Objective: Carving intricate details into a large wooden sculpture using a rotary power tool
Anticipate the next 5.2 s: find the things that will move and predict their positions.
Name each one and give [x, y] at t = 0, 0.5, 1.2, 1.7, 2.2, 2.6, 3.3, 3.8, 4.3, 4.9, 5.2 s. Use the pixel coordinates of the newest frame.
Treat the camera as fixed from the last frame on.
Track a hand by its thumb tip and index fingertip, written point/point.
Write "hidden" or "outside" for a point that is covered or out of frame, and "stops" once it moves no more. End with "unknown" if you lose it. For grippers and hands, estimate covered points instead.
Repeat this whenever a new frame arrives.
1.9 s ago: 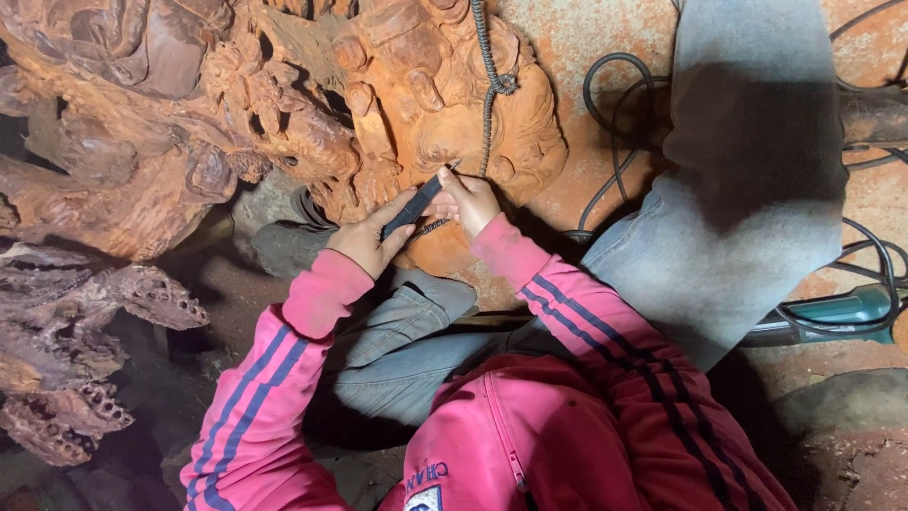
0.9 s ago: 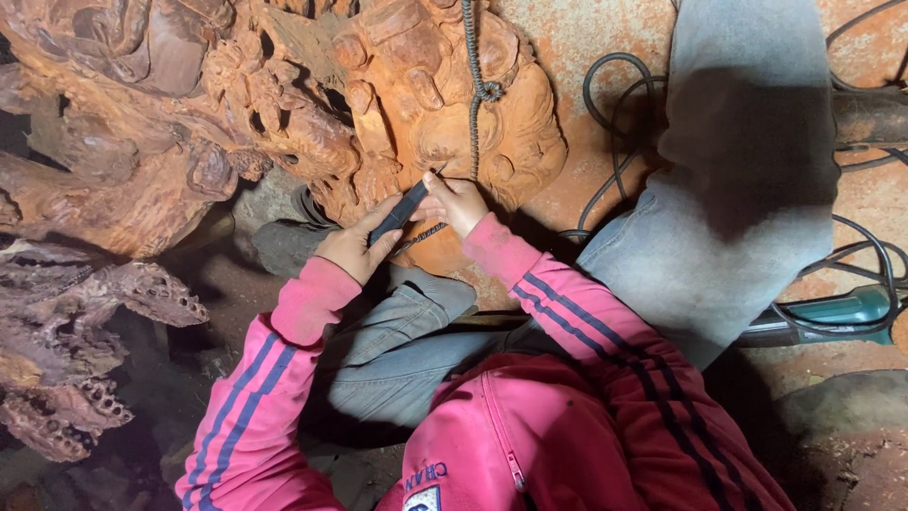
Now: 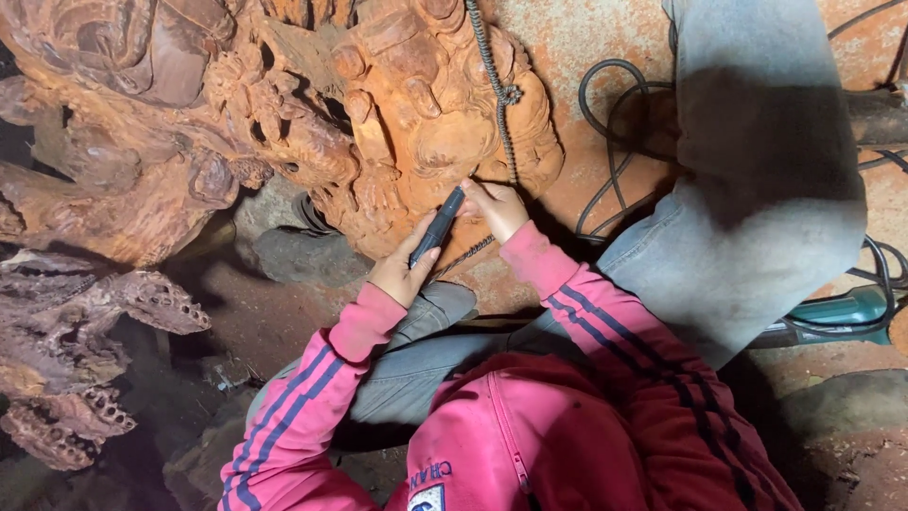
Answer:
black pen-shaped rotary carving tool: [437, 227] [428, 216] [417, 206] [405, 211] [511, 243] [565, 198] [588, 201] [588, 183] [583, 184] [579, 179] [555, 165]
left hand: [442, 246]/[437, 206] [430, 238]/[431, 201] [420, 225]/[427, 189] [407, 230]/[412, 191] [541, 254]/[542, 239] [606, 192]/[611, 171] [652, 196]/[657, 173] [667, 189]/[670, 165] [660, 186]/[664, 162] [648, 188]/[656, 158] [573, 181]/[588, 165]
right hand: [463, 181]/[458, 199] [452, 175]/[453, 185] [451, 169]/[450, 184] [434, 172]/[434, 188] [461, 217]/[471, 230] [511, 181]/[543, 183] [516, 188]/[543, 184] [509, 185]/[536, 183] [508, 184]/[537, 186] [507, 186]/[531, 195] [478, 94]/[494, 90]

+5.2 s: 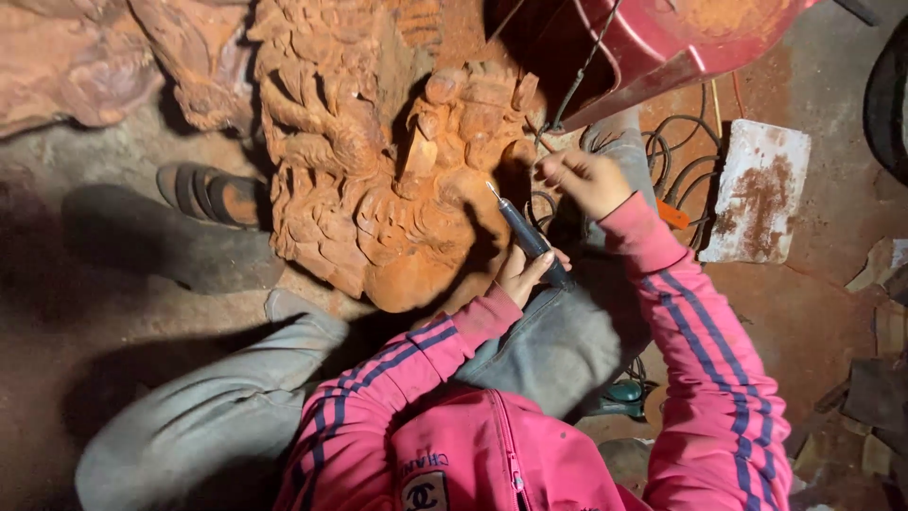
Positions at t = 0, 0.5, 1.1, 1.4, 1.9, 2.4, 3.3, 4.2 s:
black pen-shaped rotary carving tool: [529, 238] [536, 228] [515, 220] [504, 223] [464, 209] [479, 218] [552, 280] [511, 232]
left hand: [547, 252]/[550, 247] [550, 246]/[557, 247] [533, 241]/[529, 231] [532, 244]/[516, 232] [494, 230]/[484, 219] [507, 233]/[496, 223] [516, 297]/[542, 304] [531, 262]/[526, 273]
right hand: [541, 168]/[539, 172] outside outside outside outside [580, 13]/[586, 5] [541, 326]/[539, 339] [494, 247]/[499, 251]

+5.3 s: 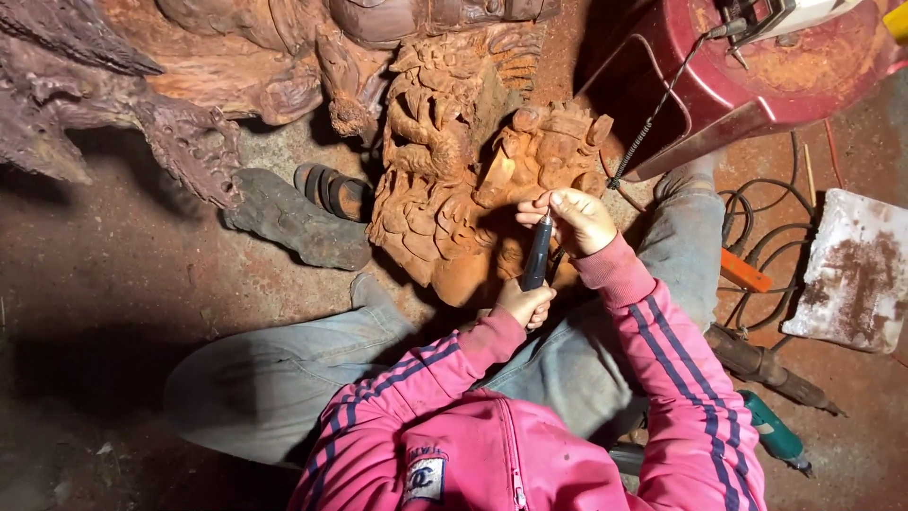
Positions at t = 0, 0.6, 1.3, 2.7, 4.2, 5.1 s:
black pen-shaped rotary carving tool: [536, 261] [535, 260] [536, 269] [530, 269] [513, 272] [501, 259]
left hand: [551, 293]/[544, 298] [549, 290]/[543, 297] [554, 307]/[532, 318] [548, 294]/[531, 303] [534, 305]/[520, 307] [527, 288]/[511, 295]
right hand: [559, 194]/[545, 201] [556, 194]/[542, 202] [509, 300]/[499, 302] [539, 225]/[513, 247] [694, 85]/[694, 79] unknown

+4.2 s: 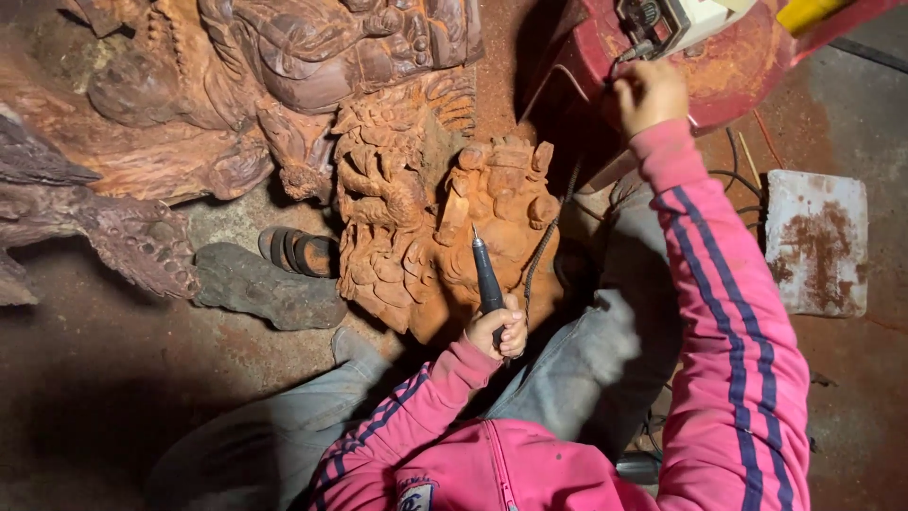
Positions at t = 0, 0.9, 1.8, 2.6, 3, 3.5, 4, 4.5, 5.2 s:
black pen-shaped rotary carving tool: [490, 288] [477, 278] [485, 290] [551, 274] [551, 272] [552, 273] [563, 280] stops
left hand: [515, 317]/[503, 321] [507, 301]/[494, 311] [514, 299]/[509, 316] [570, 276]/[569, 278] [563, 259]/[555, 255] [563, 260]/[555, 254] [574, 279]/[568, 271] [581, 270]/[573, 264] [577, 263]/[564, 262]

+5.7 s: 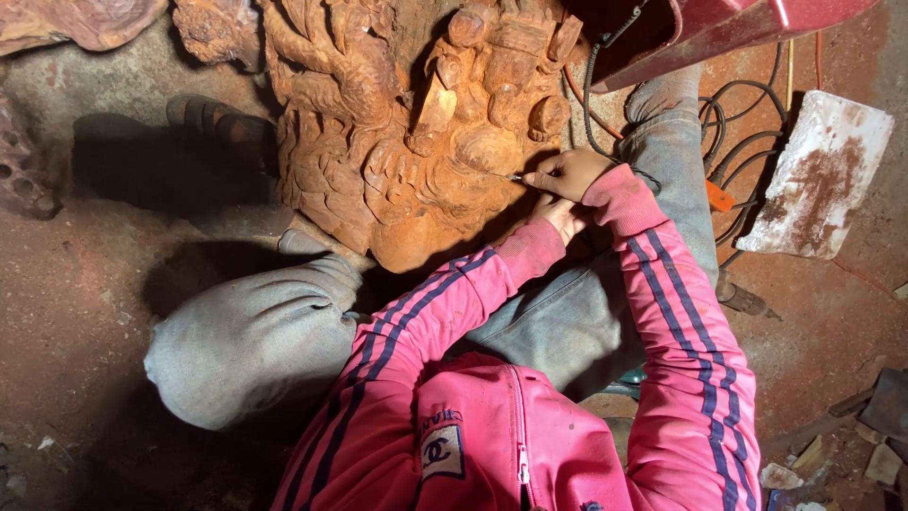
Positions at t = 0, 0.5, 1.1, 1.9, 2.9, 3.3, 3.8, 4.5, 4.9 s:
black pen-shaped rotary carving tool: [565, 190] [553, 190] [554, 189] [555, 188] [555, 194] [546, 193] [553, 195] stops
left hand: [583, 181]/[565, 175] [575, 181]/[559, 169] [574, 184]/[560, 168] [572, 188]/[561, 170] [570, 192]/[559, 171] [562, 193]/[552, 172] [568, 200]/[557, 177] stops
right hand: [527, 179]/[541, 190] [515, 176]/[522, 180] [515, 176]/[521, 181] [516, 174]/[520, 179] [518, 177]/[532, 181] stops

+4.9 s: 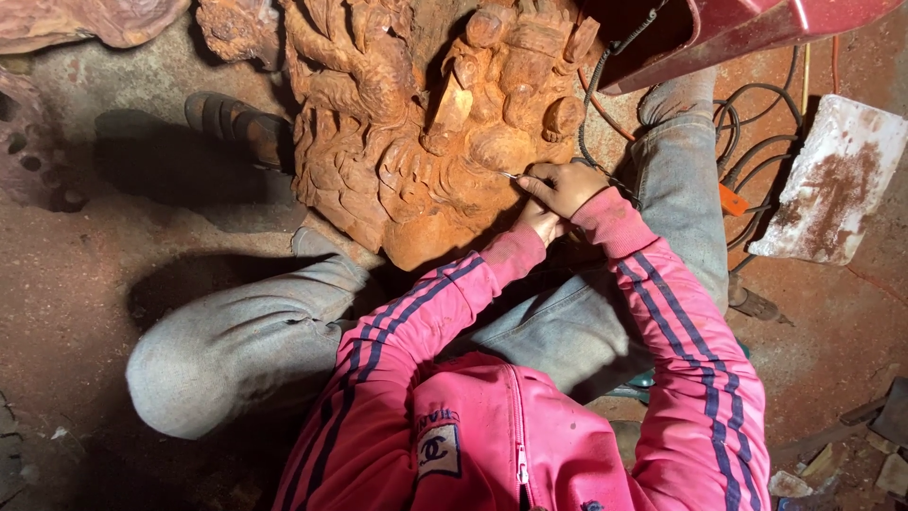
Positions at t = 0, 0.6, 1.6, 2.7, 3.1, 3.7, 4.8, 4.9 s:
black pen-shaped rotary carving tool: [555, 197] [558, 199] [559, 186] [565, 186] stops
left hand: [572, 202]/[562, 179] [575, 205]/[564, 182] [576, 186]/[567, 167] [585, 187]/[578, 171] [585, 185]/[577, 168] [585, 185]/[575, 166] stops

